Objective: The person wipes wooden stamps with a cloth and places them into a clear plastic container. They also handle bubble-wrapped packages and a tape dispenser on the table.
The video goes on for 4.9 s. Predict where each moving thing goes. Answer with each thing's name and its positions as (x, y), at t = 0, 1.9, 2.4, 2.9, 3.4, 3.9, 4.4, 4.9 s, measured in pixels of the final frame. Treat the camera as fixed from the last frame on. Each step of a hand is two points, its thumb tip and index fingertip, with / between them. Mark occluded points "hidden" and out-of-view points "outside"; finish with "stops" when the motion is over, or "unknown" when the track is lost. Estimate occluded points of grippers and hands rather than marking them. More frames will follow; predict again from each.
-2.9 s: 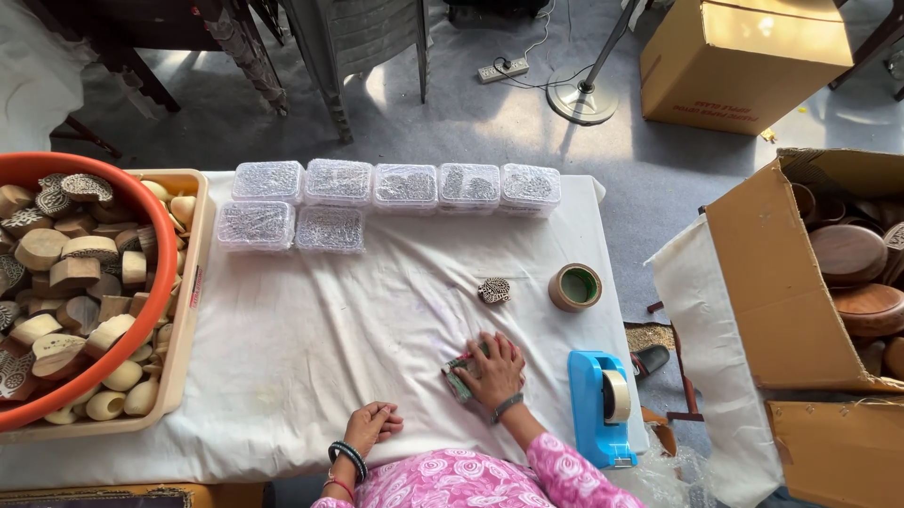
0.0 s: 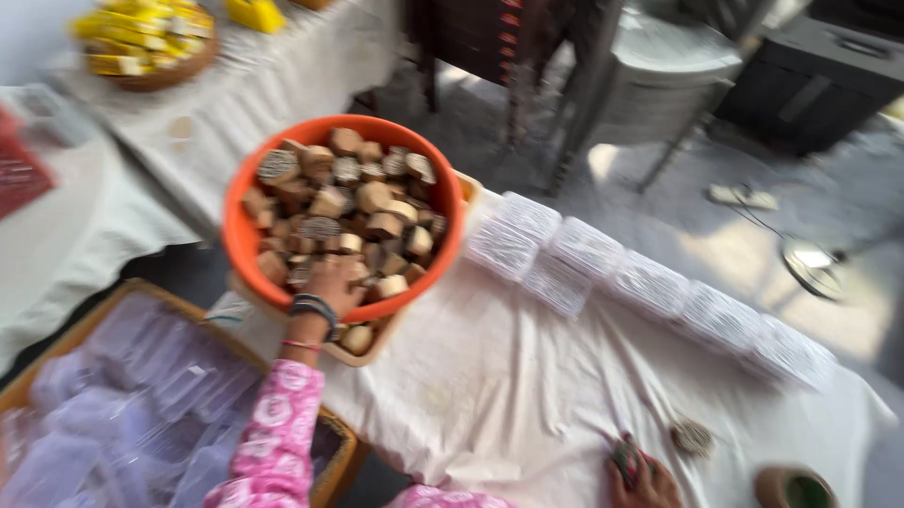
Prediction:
red and green patterned cloth: (624, 460) hidden hidden (658, 463) (578, 434) (647, 474) outside (656, 504)
small carved wooden stamp: hidden hidden hidden (436, 317) (569, 396) (586, 445) (596, 458) (622, 453)
left hand: (359, 286)/(356, 257) (304, 246)/(301, 234) (331, 252)/(303, 228) (419, 298)/(450, 296) (553, 372)/(572, 392) (576, 423)/(588, 450) (592, 430)/(604, 462) (616, 426)/(628, 458)

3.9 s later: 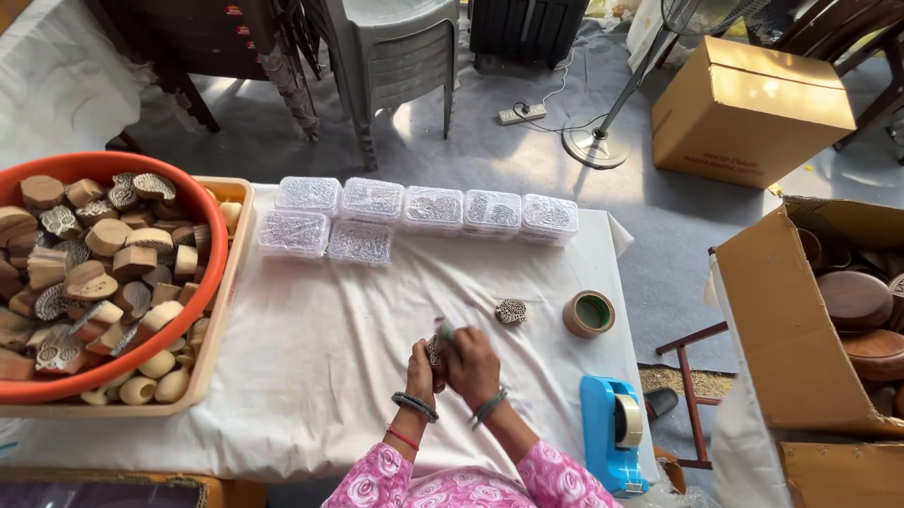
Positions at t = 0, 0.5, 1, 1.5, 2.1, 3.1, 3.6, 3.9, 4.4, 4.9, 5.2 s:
red and green patterned cloth: (446, 340) (453, 360) (467, 359) (470, 338) (461, 325) (459, 345) (453, 348) (452, 342) (466, 338) (459, 343) (453, 335)
small carved wooden stamp: (435, 351) (443, 357) (446, 339) (453, 317) (438, 302) (438, 316) (427, 310) (428, 314) (431, 320) (429, 317) (439, 321)
left hand: (420, 338)/(438, 355) (432, 337)/(450, 357) (432, 320)/(453, 341) (441, 300)/(454, 320) (424, 293)/(440, 296) (436, 320)/(434, 309) (420, 311)/(415, 314) (421, 313)/(419, 314) (426, 320)/(421, 314) (418, 316)/(425, 311) (433, 311)/(453, 320)
right hand: (444, 346)/(451, 341) (458, 371)/(457, 354) (467, 347)/(471, 322) (470, 319)/(469, 303) (459, 319)/(458, 302) (461, 325)/(460, 311) (452, 343)/(450, 328) (450, 341)/(449, 322) (465, 326)/(463, 309) (460, 338)/(456, 323) (451, 322)/(449, 303)

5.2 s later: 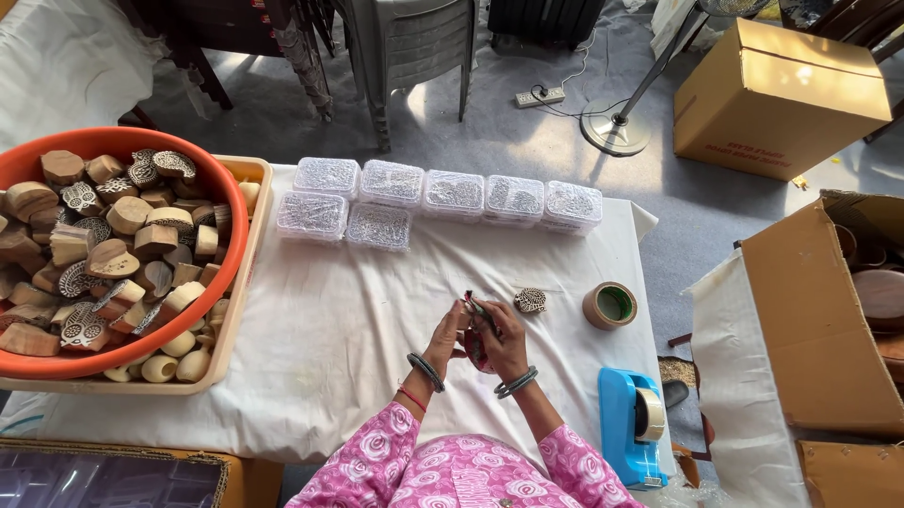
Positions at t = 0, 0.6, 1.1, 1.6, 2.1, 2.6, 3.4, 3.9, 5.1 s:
red and green patterned cloth: (479, 330) (467, 329) (470, 339) (476, 350) (485, 343) (488, 337) (467, 338) (487, 330) (484, 349)
left hand: (457, 304)/(476, 314) (445, 302)/(470, 307) (453, 307)/(459, 302) (445, 308)/(459, 321) (445, 310)/(449, 314) (443, 316)/(450, 319) (474, 337)/(469, 311) (472, 340)/(466, 310) (456, 323)/(456, 318)
right hand: (477, 317)/(475, 298) (471, 322)/(471, 304) (472, 338)/(469, 321) (477, 341)/(475, 324) (486, 332)/(485, 314) (487, 345)/(489, 329) (473, 359)/(460, 336) (493, 346)/(484, 325) (490, 347)/(484, 326)

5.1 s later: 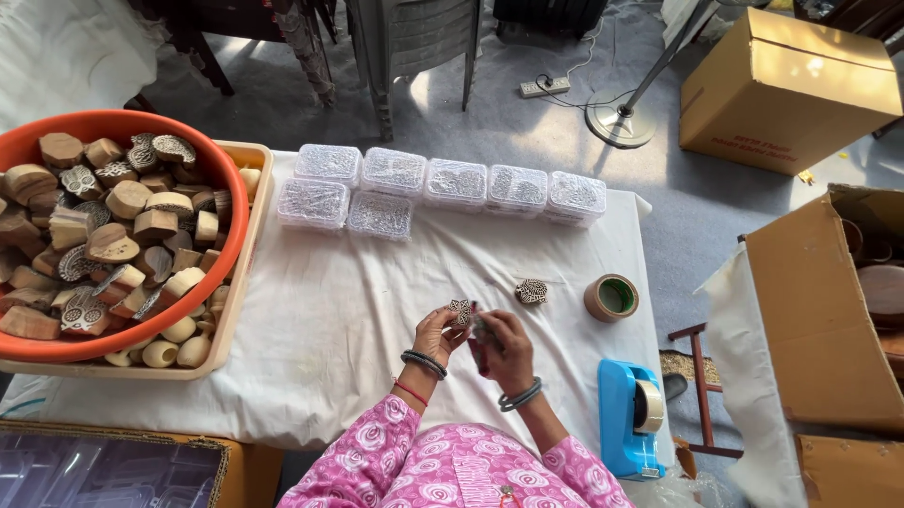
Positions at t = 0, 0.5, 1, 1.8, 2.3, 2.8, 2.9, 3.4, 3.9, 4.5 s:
red and green patterned cloth: (482, 337) (508, 381) (508, 381) (508, 381) (508, 381) (508, 381) (508, 381) (495, 348) (429, 289) (451, 310)
small carved wooden stamp: (460, 312) (463, 327) (499, 305) (493, 287) stops
clear plastic container with hinged lid: hidden hidden hidden outside outside outside outside (400, 330) (430, 351) (428, 326)
left hand: (454, 312)/(454, 307) (458, 328)/(451, 319) (451, 365)/(449, 356) (332, 361)/(335, 357) outside outside (31, 480)/outside (381, 308)/(375, 296) (407, 314)/(435, 310) (449, 320)/(421, 276)
right hand: (488, 335)/(482, 314) (479, 362)/(489, 322) (492, 318)/(500, 282) (501, 312)/(491, 290) unknown

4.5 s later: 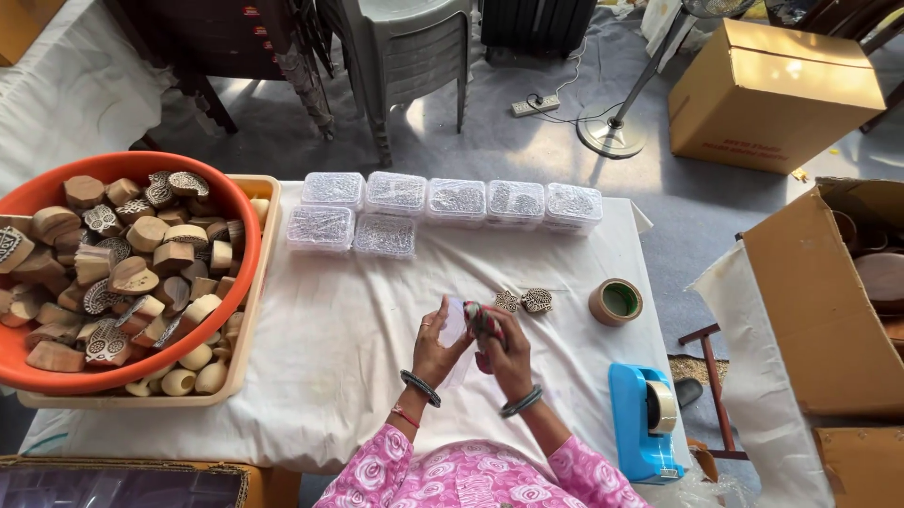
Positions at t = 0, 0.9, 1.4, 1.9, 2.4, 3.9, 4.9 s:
red and green patterned cloth: (479, 325) (529, 286) (463, 297) (457, 323) (510, 307) (491, 334) (461, 321)
clear plastic container with hinged lid: (455, 343) (477, 305) (467, 304) (458, 303) (471, 309) (446, 296) (477, 309)
left hand: (474, 336)/(443, 294) (437, 283)/(448, 269) (455, 304)/(447, 282) (431, 301)/(431, 287) (448, 306)/(441, 291) (420, 302)/(416, 295) (471, 335)/(437, 295)
right hand: (489, 339)/(488, 312) (508, 296)/(511, 282) (468, 309)/(471, 288) (468, 334)/(462, 315) (513, 296)/(513, 291) (487, 331)/(495, 303) (471, 332)/(462, 304)

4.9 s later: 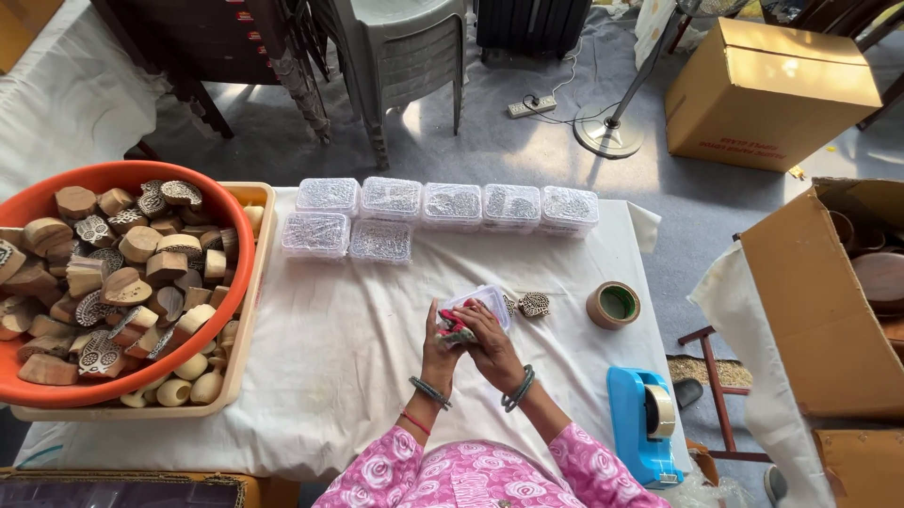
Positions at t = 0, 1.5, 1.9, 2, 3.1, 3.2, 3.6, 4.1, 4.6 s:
red and green patterned cloth: (458, 326) (524, 364) (524, 364) (524, 364) (533, 333) (504, 317) (464, 300) (479, 303) (477, 330)
clear plastic container with hinged lid: (475, 313) (464, 325) (478, 333) (484, 336) (455, 338) (466, 340) (466, 338) (465, 347) (467, 356)
left hand: (469, 339)/(435, 298) (465, 337)/(432, 302) (458, 351)/(442, 305) (442, 353)/(442, 308) (420, 312)/(436, 327) (434, 316)/(446, 328) (468, 341)/(456, 325) (459, 330)/(454, 317) (444, 322)/(449, 315)
right hand: (468, 337)/(459, 309) (481, 345)/(476, 322) (510, 316)/(502, 315) (521, 304)/(512, 309) (528, 329)/(535, 314) (505, 320)/(506, 304) (473, 319)/(464, 301) (481, 315)/(477, 300) (466, 355)/(453, 340)

